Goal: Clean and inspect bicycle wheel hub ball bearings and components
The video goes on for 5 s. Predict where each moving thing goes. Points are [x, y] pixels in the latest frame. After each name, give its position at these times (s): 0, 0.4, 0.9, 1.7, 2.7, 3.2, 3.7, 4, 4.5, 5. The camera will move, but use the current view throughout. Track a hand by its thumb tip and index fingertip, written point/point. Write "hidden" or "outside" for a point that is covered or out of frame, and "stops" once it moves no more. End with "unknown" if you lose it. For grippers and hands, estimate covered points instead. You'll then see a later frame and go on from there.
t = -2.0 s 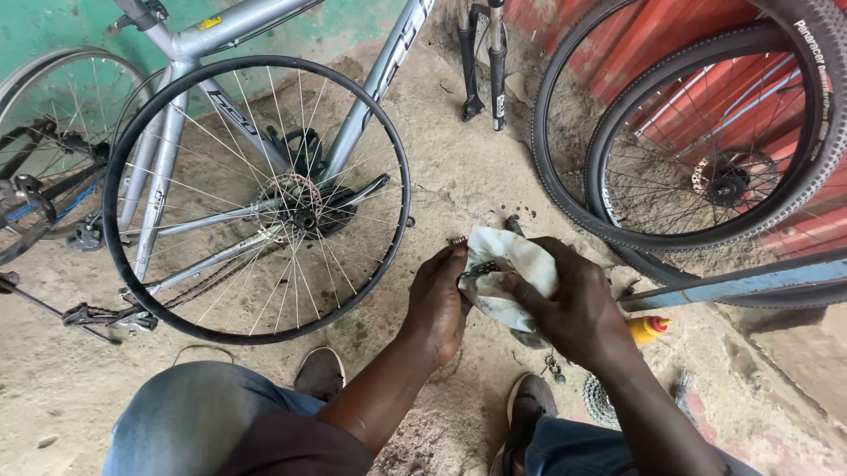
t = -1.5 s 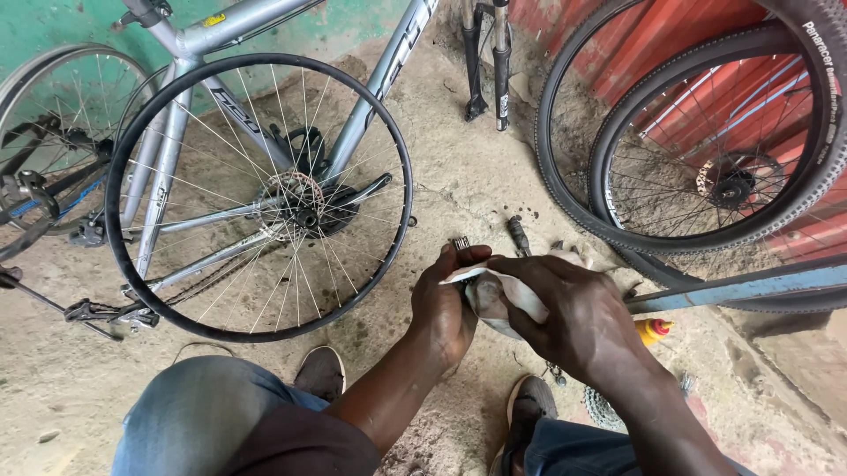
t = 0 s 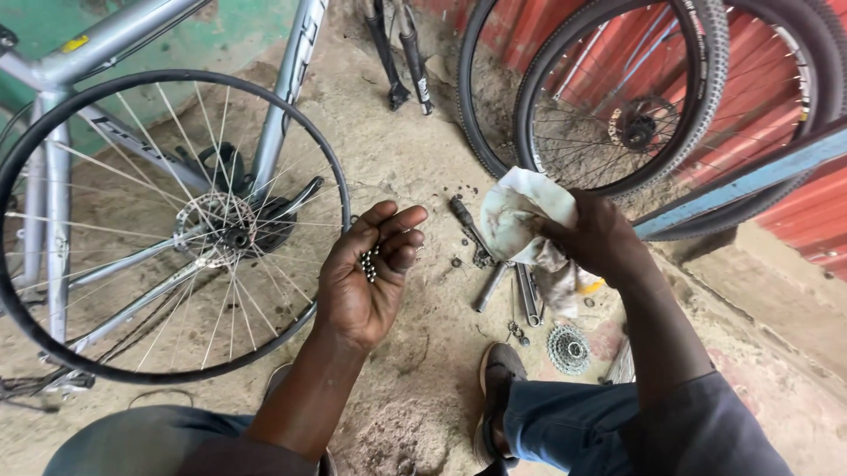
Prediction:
white cleaning rag: [529, 227] [529, 253] [602, 372] hidden hidden hidden hidden hidden hidden hidden
bunch of steel ball bearings: [369, 264] [387, 275] [459, 305] [386, 224] [457, 206] [512, 197] [539, 209] [501, 220] [399, 260] [410, 257]
left hand: [370, 235]/[389, 207] [389, 242]/[409, 222] [461, 284]/[472, 277] [313, 170]/[401, 132] [468, 278]/[454, 251] [331, 201]/[325, 211] [362, 315]/[346, 314] [376, 248]/[396, 236] [363, 214]/[409, 175] [331, 211]/[416, 171]
right hand: [534, 228]/[558, 219] [527, 254]/[548, 244] [616, 384]/[629, 369] [517, 122]/[484, 102] [498, 173]/[441, 149] [530, 183]/[518, 172] [546, 181]/[532, 176] [521, 183]/[490, 186] [444, 211]/[370, 219] [550, 185]/[407, 157]

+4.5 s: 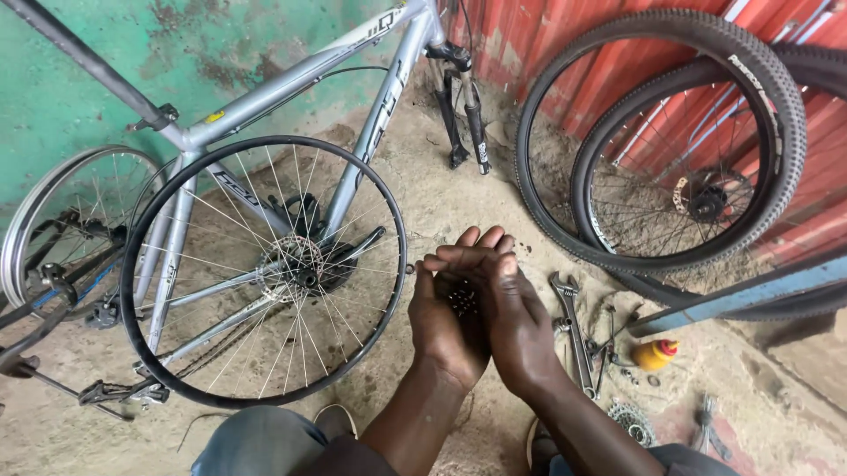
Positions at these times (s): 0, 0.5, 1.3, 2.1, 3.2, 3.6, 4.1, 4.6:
bunch of steel ball bearings: [462, 300] [474, 298] [446, 286] hidden [476, 315] [443, 296] hidden hidden
left hand: [433, 256]/[476, 226] [408, 251]/[484, 222] [350, 255]/[450, 196] [426, 268]/[476, 223] [443, 269]/[490, 251] [366, 254]/[459, 203] [477, 306]/[503, 233] [513, 312]/[494, 343]
right hand: [511, 258]/[444, 261] [615, 243]/[487, 211] [520, 284]/[497, 290] [450, 303]/[407, 232] [560, 274]/[475, 168] [532, 280]/[478, 261] [485, 313]/[459, 308] [553, 278]/[547, 265]

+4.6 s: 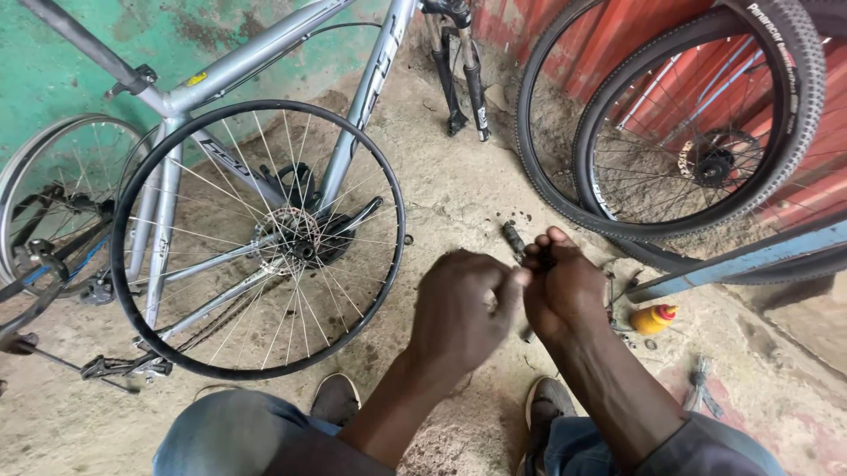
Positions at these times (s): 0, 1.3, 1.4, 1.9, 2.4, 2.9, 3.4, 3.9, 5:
bunch of steel ball bearings: hidden hidden hidden hidden hidden hidden hidden [516, 366] [484, 211]
left hand: [517, 279]/[496, 309] [485, 270]/[495, 279] [499, 270]/[508, 278] [555, 349]/[562, 364] [597, 381]/[597, 377] [566, 363]/[568, 364] [512, 350]/[525, 362] [515, 350]/[520, 358] [459, 147]/[489, 154]
right hand: [559, 244]/[554, 230] [499, 302]/[507, 268] [525, 304]/[531, 269] [554, 367]/[540, 371] [538, 382]/[528, 380] [597, 373]/[578, 367] [520, 384]/[516, 379] [567, 359]/[569, 354] [513, 155]/[460, 174]

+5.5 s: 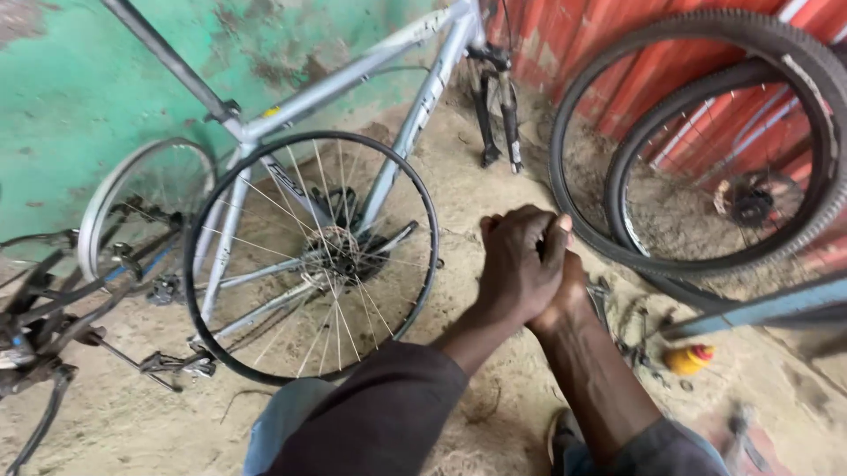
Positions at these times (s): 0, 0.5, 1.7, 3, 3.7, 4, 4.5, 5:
tireless black wheel with green rim tape and disc rotor: [319, 258] [319, 258] [319, 258] [319, 258] [319, 258] [319, 258] [318, 256] [372, 268]
left hand: [564, 220]/[561, 245] [507, 217]/[509, 209] [485, 218]/[533, 227] [566, 193]/[576, 221] [515, 212]/[537, 227] [527, 245]/[537, 250] [215, 223]/[151, 222] [340, 224]/[332, 210]
right hand: [499, 228]/[471, 235] [485, 245]/[476, 238] [517, 230]/[514, 229] [535, 222]/[515, 220] [538, 228]/[525, 218] [519, 247]/[504, 245] [512, 269]/[485, 275] [515, 264]/[491, 266]

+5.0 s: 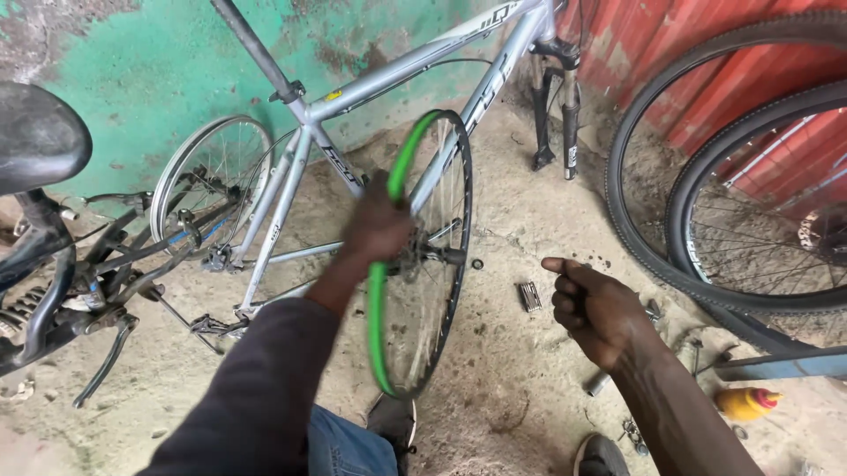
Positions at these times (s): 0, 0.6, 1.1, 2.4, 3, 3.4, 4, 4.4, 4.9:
tireless black wheel with green rim tape and disc rotor: [417, 254] [532, 294] [592, 242] [608, 235] [523, 197] [540, 215] [548, 220] [543, 226] [533, 223]
left hand: [406, 202]/[398, 189] [472, 271]/[461, 263] [529, 305]/[482, 319] [535, 200]/[548, 219] [562, 232]/[493, 252] [565, 237]/[515, 252] [552, 219]/[507, 241] [550, 221]/[508, 244] [539, 222]/[507, 237]
right hand: [576, 263]/[549, 263] [579, 270]/[586, 286] [697, 263]/[713, 275] outside [810, 264]/[780, 252] [671, 230]/[651, 240] [670, 243]/[661, 255] [645, 262]/[648, 278] [634, 274]/[636, 290]

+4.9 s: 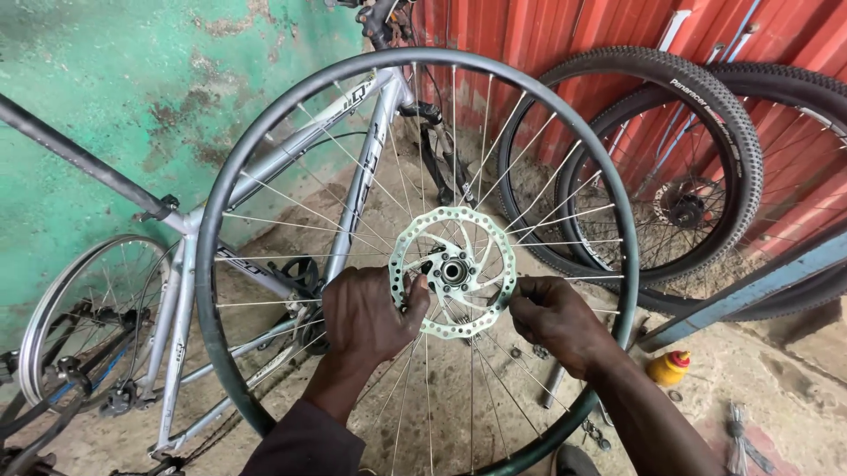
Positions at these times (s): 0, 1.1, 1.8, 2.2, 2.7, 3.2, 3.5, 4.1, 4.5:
tireless black wheel with green rim tape and disc rotor: [434, 270] [328, 312] [332, 249] [371, 257] [426, 261] [412, 237] [413, 252] [421, 263] [427, 258]
left hand: [416, 283]/[395, 303] [370, 324]/[342, 317] [368, 283]/[327, 284] [415, 289]/[360, 335] [435, 296]/[379, 322] [425, 274]/[375, 309] [425, 288]/[374, 317] [441, 300]/[382, 315] [441, 296]/[383, 312]
right hand: [507, 306]/[511, 321] [486, 318]/[467, 321] [460, 320]/[447, 322] [471, 317]/[452, 309] [501, 289]/[493, 293] [487, 292]/[486, 295] [487, 302]/[488, 306] [492, 307]/[501, 309] [509, 289]/[502, 301]

